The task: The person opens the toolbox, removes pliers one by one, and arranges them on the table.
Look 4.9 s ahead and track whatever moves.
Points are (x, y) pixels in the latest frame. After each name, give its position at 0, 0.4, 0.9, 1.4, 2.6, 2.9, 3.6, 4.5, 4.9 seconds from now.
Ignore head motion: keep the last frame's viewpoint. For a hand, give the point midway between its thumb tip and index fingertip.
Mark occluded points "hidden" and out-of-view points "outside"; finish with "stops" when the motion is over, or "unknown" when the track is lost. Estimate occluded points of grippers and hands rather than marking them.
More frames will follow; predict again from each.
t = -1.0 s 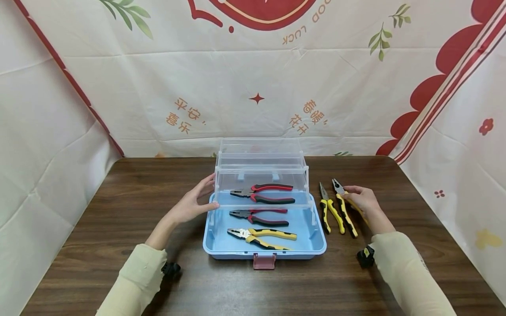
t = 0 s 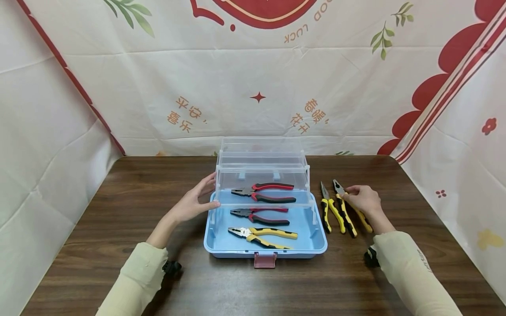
right hand: (353, 193) (355, 189) (338, 164) (296, 159) (260, 184) (259, 186) (255, 193) (258, 194) (262, 183)

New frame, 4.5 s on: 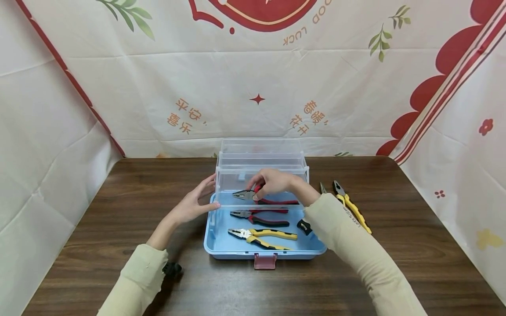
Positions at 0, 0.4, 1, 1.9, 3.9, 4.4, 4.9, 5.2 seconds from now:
red and black pliers: (262, 195) (266, 186) (288, 173) (331, 174) (369, 200) stops
right hand: (258, 195) (261, 184) (285, 169) (327, 166) (371, 192) unknown

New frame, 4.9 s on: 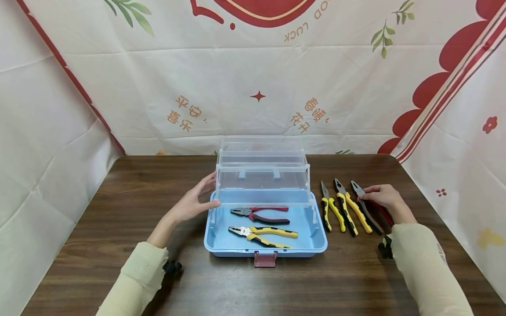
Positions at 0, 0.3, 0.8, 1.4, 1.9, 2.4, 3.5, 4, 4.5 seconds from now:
right hand: (369, 194) (371, 195) (366, 171) (317, 164) (269, 188) (244, 215) (254, 233) (253, 239) (255, 243)

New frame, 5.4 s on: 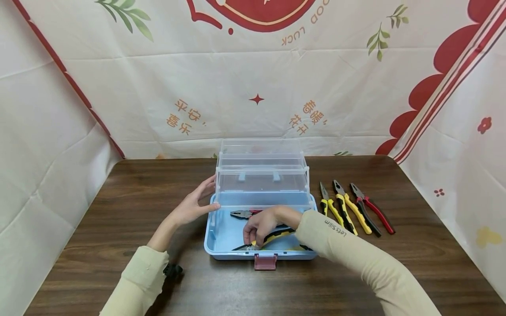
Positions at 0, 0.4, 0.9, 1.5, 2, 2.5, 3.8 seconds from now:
large yellow and black pliers: (262, 243) (261, 242) (260, 235) (286, 211) (311, 200) (338, 196) (392, 203)
right hand: (260, 247) (258, 243) (257, 233) (281, 206) (308, 195) (335, 189) (392, 192)

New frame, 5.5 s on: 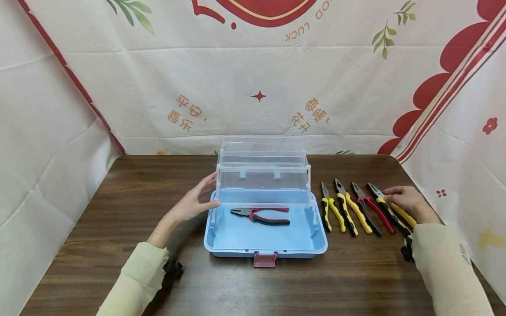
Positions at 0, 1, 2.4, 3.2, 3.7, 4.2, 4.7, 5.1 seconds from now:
dark red and black pliers: (258, 214) (258, 214) (247, 213) (254, 226) (255, 227) (259, 234) (261, 237) (261, 238)
right hand: (391, 194) (306, 165) (249, 229) (250, 231) (253, 232) (257, 237) (258, 239) (257, 241)

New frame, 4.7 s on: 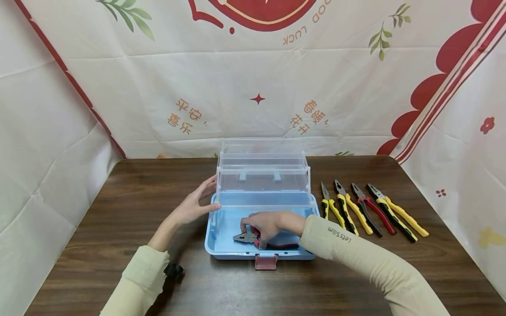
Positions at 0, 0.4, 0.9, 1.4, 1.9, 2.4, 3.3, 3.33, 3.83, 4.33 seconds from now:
dark red and black pliers: (261, 239) (261, 240) (263, 240) (261, 239) (273, 220) (303, 206) (372, 191) (374, 191) (398, 194) (415, 200)
right hand: (259, 241) (257, 243) (259, 242) (257, 241) (269, 223) (297, 203) (367, 187) (369, 187) (394, 185) (412, 191)

